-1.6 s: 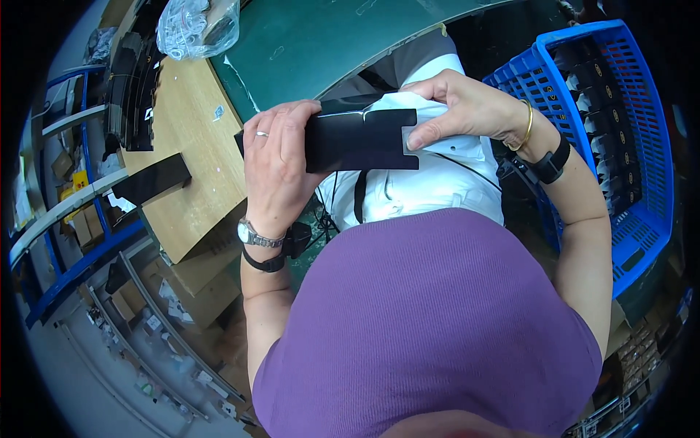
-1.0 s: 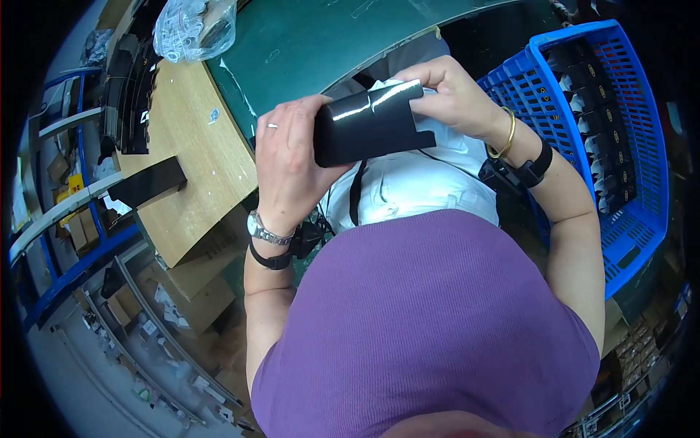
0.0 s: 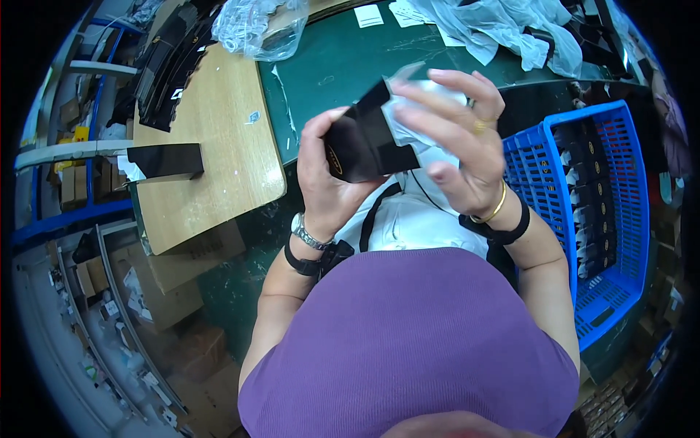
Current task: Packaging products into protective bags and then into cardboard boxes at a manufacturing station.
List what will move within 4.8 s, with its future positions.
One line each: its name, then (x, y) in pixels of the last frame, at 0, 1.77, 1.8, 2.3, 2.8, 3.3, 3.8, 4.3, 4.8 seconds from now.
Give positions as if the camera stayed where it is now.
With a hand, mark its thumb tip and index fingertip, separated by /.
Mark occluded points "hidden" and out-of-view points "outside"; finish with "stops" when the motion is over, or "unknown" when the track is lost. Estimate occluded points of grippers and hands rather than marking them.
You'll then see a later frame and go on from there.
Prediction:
black cardboard box with gold logo: (366, 137) (162, 206) (163, 201) (153, 206) (153, 206) (160, 208) (145, 187) stops
product wrapped in white bag: (418, 115) (130, 217) (128, 208) (117, 200) (117, 200) (131, 214) (126, 201) stops
left hand: (395, 169)/(341, 116) (158, 203)/(143, 230) (158, 200)/(143, 227) (164, 171)/(133, 197) (170, 219)/(142, 257) (180, 209)/(155, 222) (166, 203)/(148, 223) outside outside
right hand: (420, 163)/(405, 107) (390, 86)/(385, 80) (391, 83)/(387, 77) (383, 59)/(382, 59) (386, 78)/(383, 77) (386, 79)/(384, 78) (391, 63)/(391, 62) (394, 56)/(393, 57) (395, 52)/(394, 52)

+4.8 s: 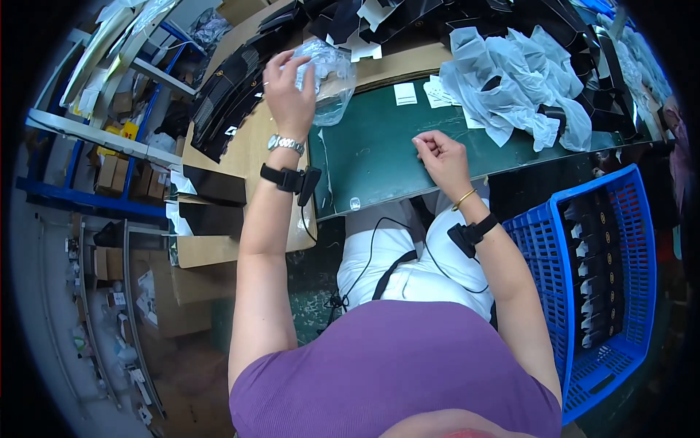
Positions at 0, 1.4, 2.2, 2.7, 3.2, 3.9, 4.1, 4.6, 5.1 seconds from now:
black cardboard box with gold logo: hidden (363, 135) (331, 177) (343, 171) (351, 172) (351, 172) (351, 172) (351, 172) (378, 163)
small white card: (406, 94) (406, 94) (390, 121) (406, 178) (419, 133) (413, 135) (418, 137) (418, 132) (422, 139)
small clear accessory packet: hidden hidden hidden hidden hidden (322, 101) (338, 97) (413, 124) (415, 135)
left hand: (312, 67)/(306, 56) (293, 151)/(297, 135) (334, 206)/(304, 170) (346, 196)/(317, 164) (331, 98)/(333, 95) (316, 104)/(314, 101) (330, 102)/(333, 96) (413, 130)/(421, 121) (377, 174)/(368, 130)
right hand: (417, 142)/(417, 142) (370, 181)/(383, 142) (391, 154)/(401, 124) (422, 189)/(419, 180) (433, 132)/(435, 130) (435, 134)/(437, 128) (441, 135)/(441, 129) (444, 138)/(444, 133) (446, 139)/(440, 131)

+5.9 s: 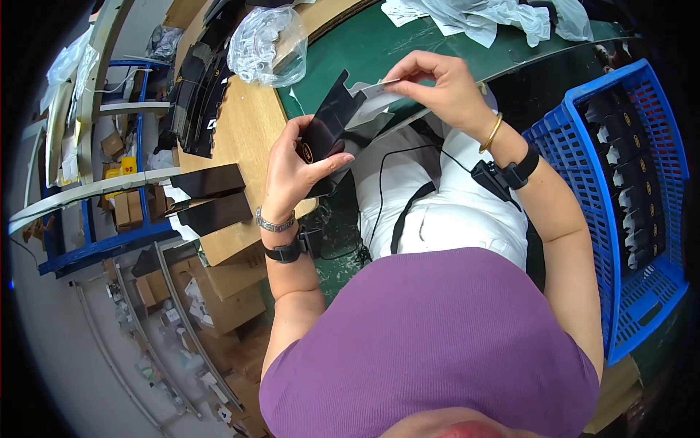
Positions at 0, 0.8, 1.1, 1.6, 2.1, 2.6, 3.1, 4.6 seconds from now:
black cardboard box with gold logo: (334, 126) (367, 101) (354, 81) (355, 89) (343, 112) stops
black rounded product: hidden hidden hidden outside outside outside (440, 119) (454, 121)
white protective bag: hidden hidden hidden outside outside (469, 7) (478, 94) (441, 93)
left hand: (350, 160)/(317, 125) (373, 130)/(344, 91) (362, 106)/(327, 76) (357, 114)/(322, 85) (366, 124)/(349, 103) (411, 134)/(407, 110) (420, 84)/(470, 98) (422, 91)/(440, 66)
right hand: (393, 86)/(389, 77) (400, 75)/(391, 52) (431, 33)/(434, 5) outside (470, 5)/outside (453, 10)/outside (442, 143)/(442, 110) (483, 127)/(493, 113)

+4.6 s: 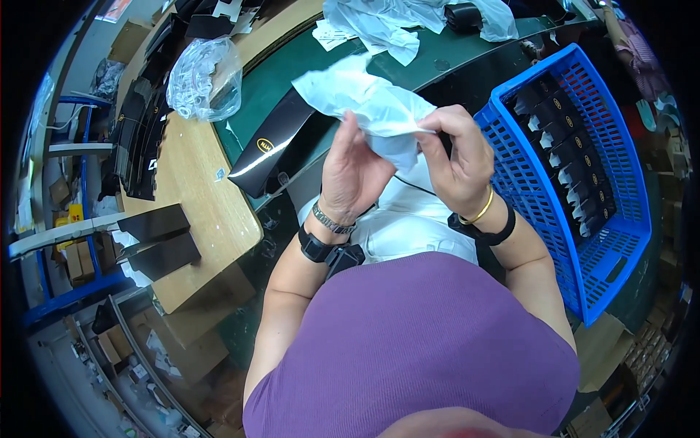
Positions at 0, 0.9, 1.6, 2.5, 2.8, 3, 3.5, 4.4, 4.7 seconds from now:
black rounded product: (385, 134) (383, 116) (380, 148) (383, 181) (376, 184) (380, 183) (383, 192) (370, 199) (367, 199)
white protective bag: (370, 107) (386, 127) (384, 127) (379, 182) (374, 182) (377, 184) (381, 190) (369, 198) (369, 198)
left hand: (351, 108)/(368, 83) (351, 98)/(368, 86) (388, 171)/(374, 105) (355, 183)/(357, 149) (350, 180)/(348, 167) (347, 184)/(350, 178) (345, 192)/(353, 169) (337, 184)/(323, 188) (339, 183)/(327, 192)
right hand: (414, 135)/(423, 119) (399, 159)/(410, 140) (406, 205)/(405, 182) (392, 209)/(377, 168) (386, 222)/(369, 168) (404, 194)/(383, 158) (390, 227)/(375, 171) (386, 226)/(364, 173) (400, 204)/(357, 184)

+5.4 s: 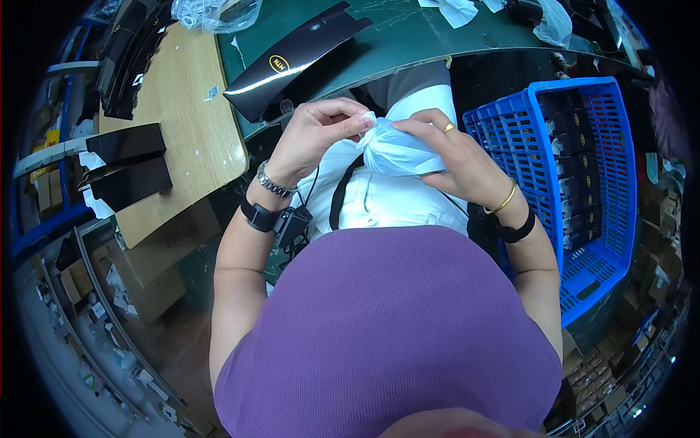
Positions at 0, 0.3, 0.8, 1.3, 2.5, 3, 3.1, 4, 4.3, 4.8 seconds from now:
black cardboard box with gold logo: (292, 60) (292, 60) (292, 60) (292, 60) (306, 105) (330, 132) (338, 133) (367, 128) (362, 128) (376, 122)
black rounded product: (401, 150) (403, 155) (395, 162) (396, 147) (432, 77) (428, 131) (428, 132) hidden hidden hidden
white protective bag: (398, 149) (400, 156) (393, 163) (398, 141) (537, 54) (505, 115) (501, 118) (506, 140) (496, 138) (519, 122)
left hand: (363, 121)/(369, 117) (372, 128)/(377, 124) (372, 133)/(362, 111) (369, 120)/(362, 97) (331, 151)/(299, 87) (333, 153)/(331, 86) (331, 147)/(343, 86) (347, 128)/(382, 88) (344, 131)/(373, 88) (359, 135)/(374, 81)
right hand: (425, 174)/(396, 125) (428, 176)/(394, 128) (416, 171)/(372, 132) (415, 161)/(381, 129) (461, 114)/(433, 39) (459, 157)/(413, 103) (453, 157)/(409, 104) (437, 151)/(419, 76) (426, 147)/(405, 78) (442, 77)/(439, 59)

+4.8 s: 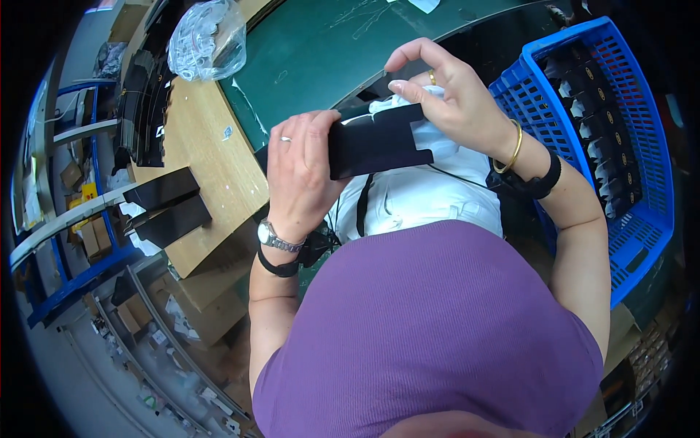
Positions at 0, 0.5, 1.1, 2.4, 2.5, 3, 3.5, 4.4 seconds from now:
black cardboard box with gold logo: (361, 142) (327, 112) (297, 139) (147, 191) (143, 176) (143, 162) (121, 161) (121, 161)
white protective bag: (429, 126) (356, 71) (303, 104) (113, 209) (117, 183) (114, 167) (93, 169) (93, 169)
black cardboard box with gold logo: hidden hidden hidden hidden hidden hidden outside (157, 42)
left hand: (347, 159)/(335, 113) (344, 144)/(300, 107) (329, 155)/(272, 127) (161, 165)/(144, 189) (159, 153)/(144, 183) (170, 147)/(149, 171) (179, 84)/(168, 76) (169, 89)/(146, 83)
right hand: (397, 86)/(391, 69) (401, 54)/(395, 24) (380, 86)/(356, 42) (338, 69)/(330, 58) (334, 60)/(326, 49) (328, 54)/(323, 49) (331, 44)/(325, 40) (337, 48)/(332, 44)

